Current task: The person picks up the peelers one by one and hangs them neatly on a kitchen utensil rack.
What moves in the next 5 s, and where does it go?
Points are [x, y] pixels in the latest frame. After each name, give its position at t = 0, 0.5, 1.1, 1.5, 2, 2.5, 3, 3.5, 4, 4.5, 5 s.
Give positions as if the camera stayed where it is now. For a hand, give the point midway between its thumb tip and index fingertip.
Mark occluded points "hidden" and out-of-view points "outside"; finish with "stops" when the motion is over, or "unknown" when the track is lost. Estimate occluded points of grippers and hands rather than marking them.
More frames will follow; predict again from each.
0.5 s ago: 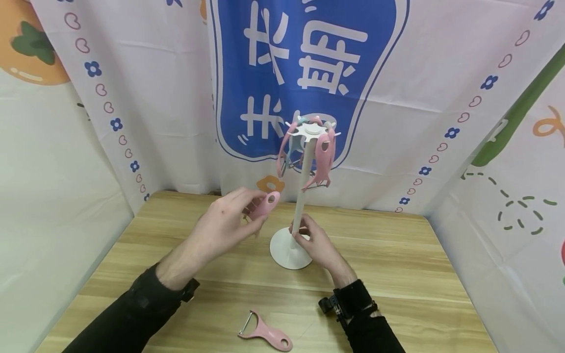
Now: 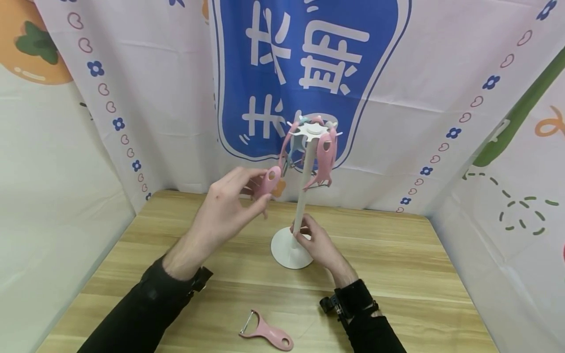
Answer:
pink peeler: [267, 185] [279, 170] [294, 161] [303, 159] stops
left hand: [261, 187] [272, 173] [286, 163] [295, 158] [294, 161] [282, 175] [277, 205] [280, 236] [280, 266] [275, 301] [267, 333]

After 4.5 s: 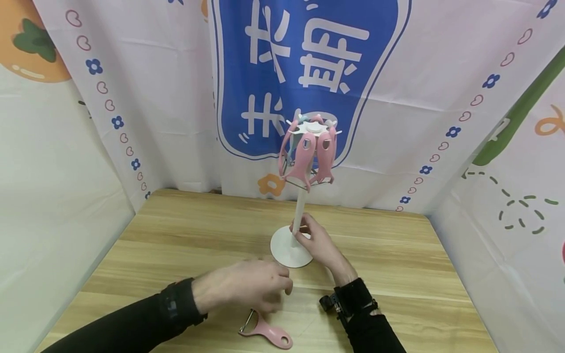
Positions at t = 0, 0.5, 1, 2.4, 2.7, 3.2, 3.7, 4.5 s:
pink peeler: [267, 330] [269, 331] [271, 327] [273, 270] [273, 258] [275, 233] [272, 201] [274, 164]
left hand: [274, 300] [267, 332] [261, 326] [268, 271] [269, 259] [269, 235] [267, 205] [267, 166]

